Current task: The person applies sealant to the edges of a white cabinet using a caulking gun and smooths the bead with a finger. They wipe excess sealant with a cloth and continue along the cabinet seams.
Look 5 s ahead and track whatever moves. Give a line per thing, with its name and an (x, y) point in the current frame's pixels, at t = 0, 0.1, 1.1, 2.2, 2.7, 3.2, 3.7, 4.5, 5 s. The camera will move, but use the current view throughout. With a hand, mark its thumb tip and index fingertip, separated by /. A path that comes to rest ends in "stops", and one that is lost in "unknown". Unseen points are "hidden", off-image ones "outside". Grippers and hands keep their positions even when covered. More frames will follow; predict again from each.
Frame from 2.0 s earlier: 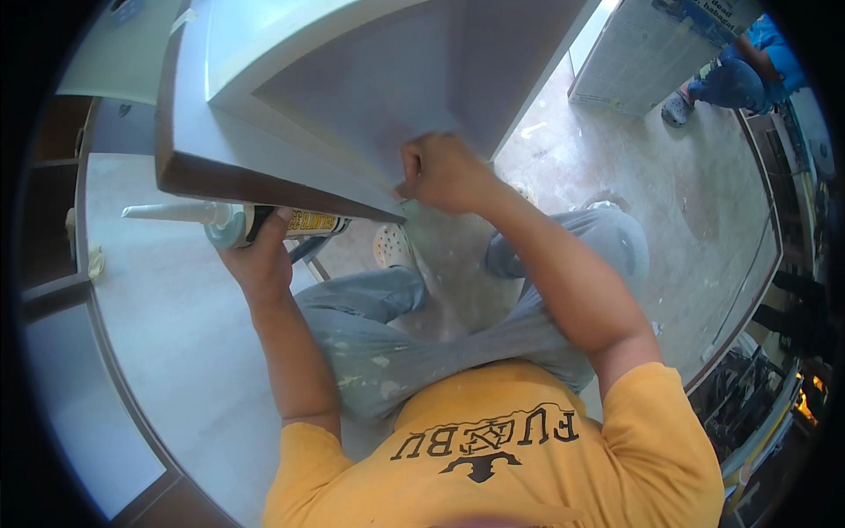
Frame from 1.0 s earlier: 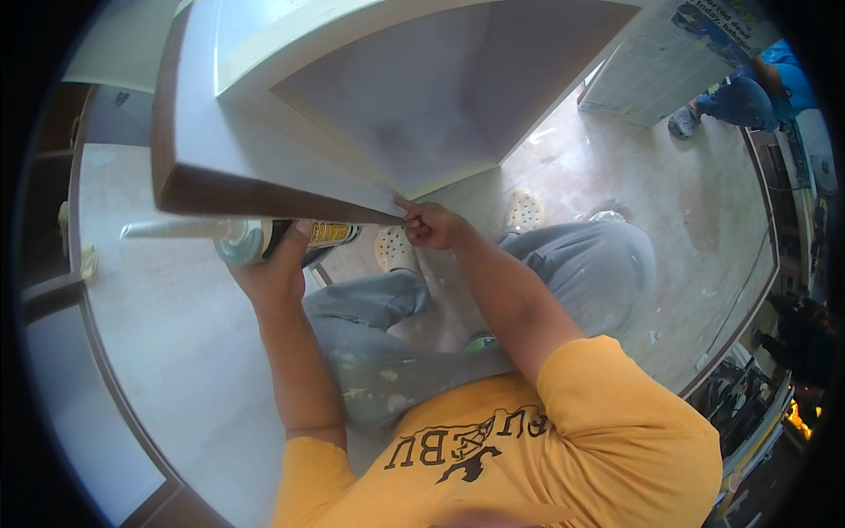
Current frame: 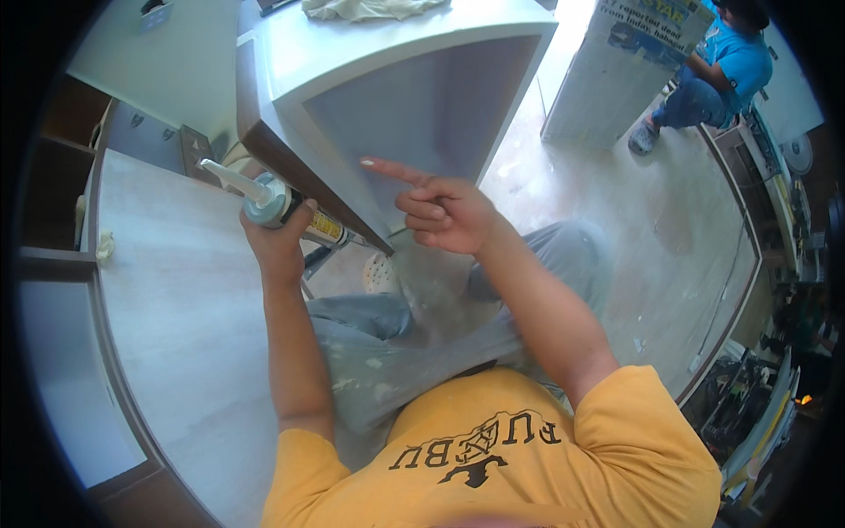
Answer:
caulking gun with sealant tube: (312, 222) (312, 222) (308, 224) (287, 252) (304, 252) (316, 242) (318, 242) (321, 243) (316, 231)
left hand: (309, 202)/(279, 170) (312, 201)/(280, 168) (303, 206)/(276, 176) (240, 251)/(229, 209) (277, 247)/(246, 217) (295, 251)/(264, 218) unknown
right hand: (416, 191)/(370, 166) (440, 168)/(377, 138) outside (497, 146)/(498, 157) (412, 254)/(404, 244) (392, 260)/(388, 245) (391, 247)/(390, 249) (392, 246)/(388, 245) (392, 238)/(382, 233)

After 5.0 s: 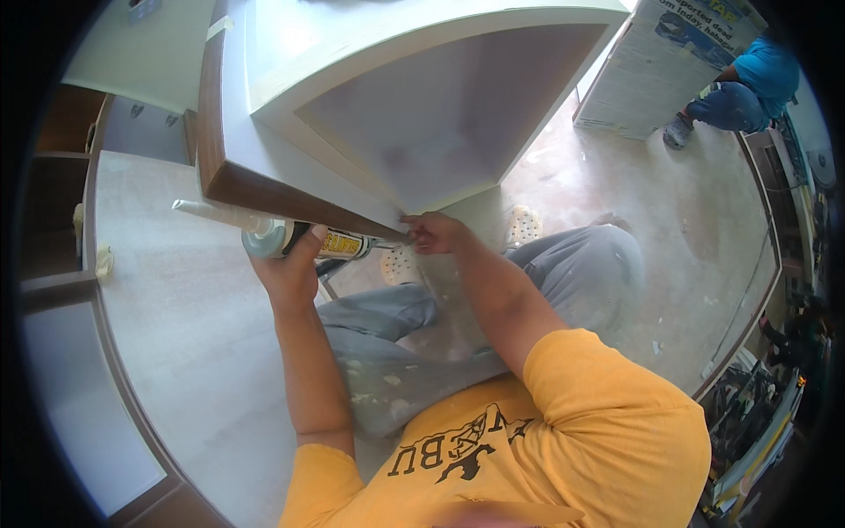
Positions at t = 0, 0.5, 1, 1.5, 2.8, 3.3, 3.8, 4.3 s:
caulking gun with sealant tube: (323, 242) (320, 234) (325, 233) (331, 236) outside (306, 390) (325, 409) (336, 404)
left hand: (316, 228)/(279, 192) (313, 215)/(280, 180) (321, 215)/(281, 175) (333, 218)/(290, 173) unknown
right hand: (410, 228)/(400, 220) (410, 221)/(387, 209) (501, 151)/(421, 148) outside (496, 458)/(440, 473) (465, 366)/(449, 400) (460, 395)/(459, 404) (463, 383)/(462, 396)

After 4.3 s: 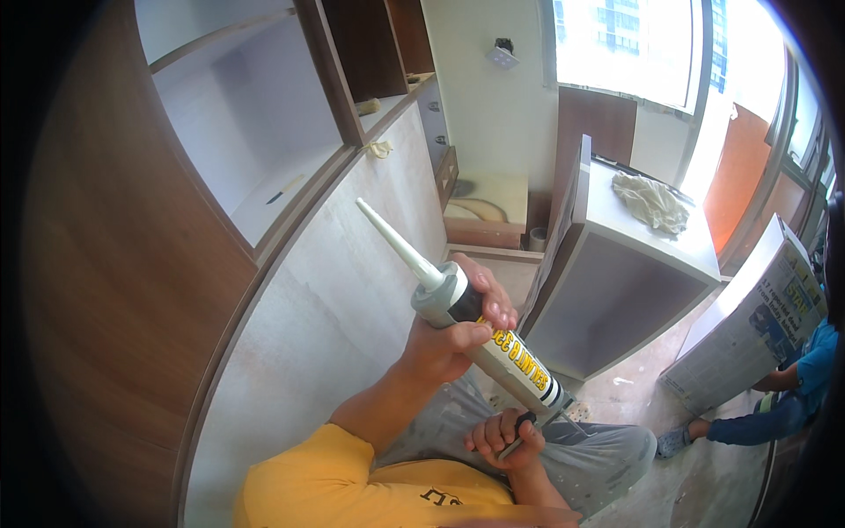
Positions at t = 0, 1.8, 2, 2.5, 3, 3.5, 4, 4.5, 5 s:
caulking gun with sealant tube: (504, 352) (494, 250) (510, 254) (516, 279) (538, 277) (538, 279) (531, 272) (526, 275) (475, 261)
small crumpled white cloth: hidden (593, 410) (562, 402) (495, 392) (509, 388) (543, 345) (580, 272) (640, 316) (679, 487)
left hand: (485, 335)/(477, 283) (493, 209)/(482, 175) (518, 224)/(493, 187) (519, 261)/(494, 219) (551, 264)/(523, 224) (568, 252)/(553, 225) (553, 246)/(547, 220) (544, 246)/(541, 218) (468, 220)/(475, 201)
right hand: (530, 426)/(511, 442) (591, 391)/(585, 388) (561, 385)/(557, 386) (505, 369)/(501, 374) (511, 375)/(513, 360) (550, 331)/(540, 324) (599, 257)/(588, 244) (671, 341)/(661, 302) (679, 484)/(691, 480)

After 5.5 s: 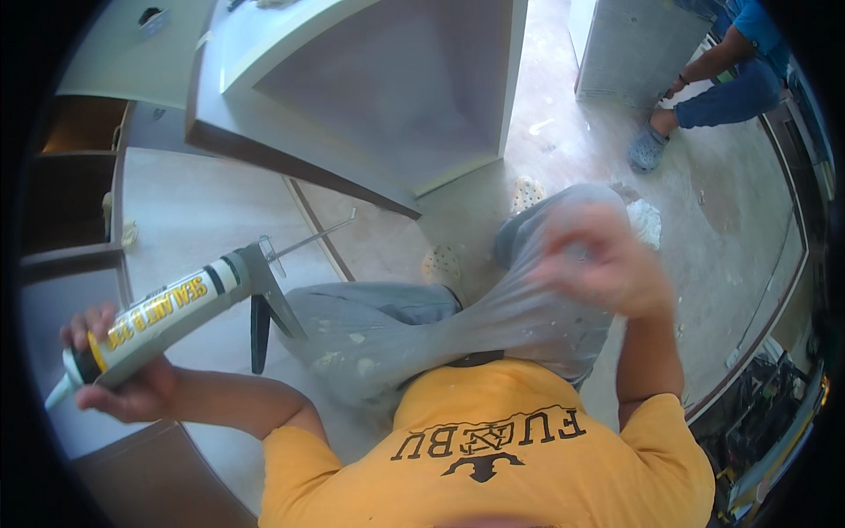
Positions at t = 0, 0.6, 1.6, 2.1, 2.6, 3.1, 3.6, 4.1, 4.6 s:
caulking gun with sealant tube: (172, 314) (204, 380) (240, 319) (198, 354) (256, 351) (297, 321) (233, 269) (235, 199) (269, 228)
left hand: (84, 413)/(73, 328) (124, 435)/(100, 372) (150, 371)/(140, 330) (170, 332)/(144, 324) (297, 356)/(253, 329) (334, 323)/(287, 287) (250, 239)/(222, 228) (263, 184)/(206, 169) (263, 250)/(219, 217)
right hand: (538, 277)/(557, 268) (380, 349)/(375, 390) (392, 289)/(403, 340) (371, 262)/(372, 278) (226, 522)/(153, 430) (252, 489)/(187, 432) (380, 165)/(362, 171) (435, 197)/(439, 198) (424, 210)/(425, 212)

